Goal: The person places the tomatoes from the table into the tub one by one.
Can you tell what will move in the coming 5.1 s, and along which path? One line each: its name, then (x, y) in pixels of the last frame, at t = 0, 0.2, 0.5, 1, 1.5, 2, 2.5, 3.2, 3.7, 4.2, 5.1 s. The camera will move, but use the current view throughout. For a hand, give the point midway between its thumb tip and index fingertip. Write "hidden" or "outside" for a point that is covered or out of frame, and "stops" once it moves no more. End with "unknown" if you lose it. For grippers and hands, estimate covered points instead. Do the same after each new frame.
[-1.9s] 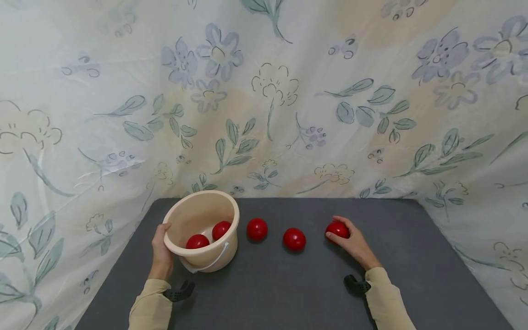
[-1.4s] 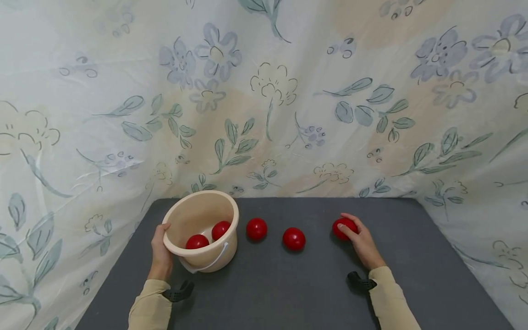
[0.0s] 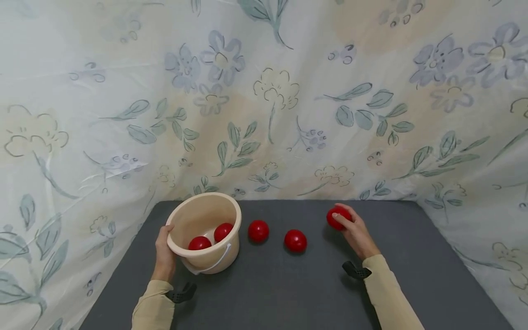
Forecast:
red tomato: (338, 218) (331, 209) (321, 195) (300, 178) (276, 172) (252, 174) (232, 183) (213, 193) (207, 202) (206, 210) (205, 226)
right hand: (336, 209) (329, 200) (318, 187) (295, 171) (270, 165) (245, 168) (223, 180) (203, 190) (197, 200) (196, 212) (195, 212)

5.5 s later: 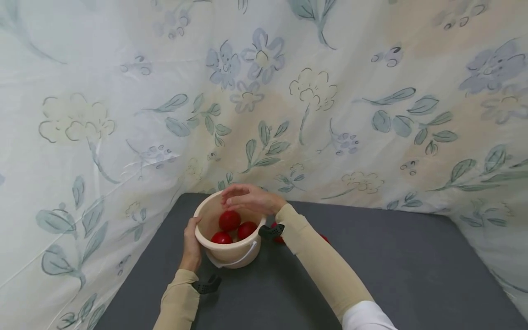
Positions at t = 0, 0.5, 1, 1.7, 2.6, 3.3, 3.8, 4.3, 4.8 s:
red tomato: (324, 240) (324, 240) (324, 240) (324, 240) (321, 246) (318, 230) (303, 208) (284, 189) (268, 183)
right hand: (227, 200) (269, 175) (300, 199) (324, 224) (310, 242) (306, 227) (292, 204) (275, 184) (260, 180)

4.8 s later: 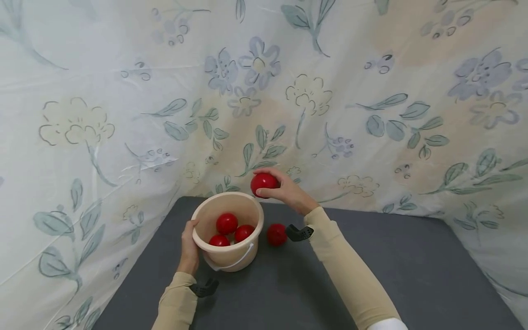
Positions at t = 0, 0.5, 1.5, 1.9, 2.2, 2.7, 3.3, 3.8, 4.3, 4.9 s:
red tomato: (264, 185) (247, 185) (224, 197) (225, 214) (221, 241) stops
right hand: (257, 182) (240, 185) (216, 197) (213, 202) (215, 199) (230, 183) (262, 162) (272, 180) (276, 198) (270, 226)

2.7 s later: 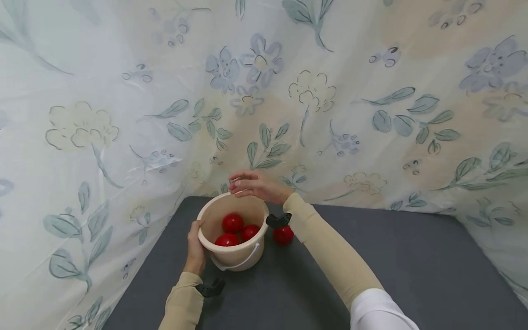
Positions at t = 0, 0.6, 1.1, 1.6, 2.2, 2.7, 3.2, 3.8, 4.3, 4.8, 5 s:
red tomato: (283, 235) (283, 235) (283, 235) (283, 235) (282, 232) (281, 232) (286, 222) (286, 194) (278, 175) (254, 167) (243, 168)
right hand: (234, 183) (266, 161) (276, 179) (281, 197) (275, 225) (275, 232) (280, 220) (281, 189) (272, 171) (250, 163) (238, 164)

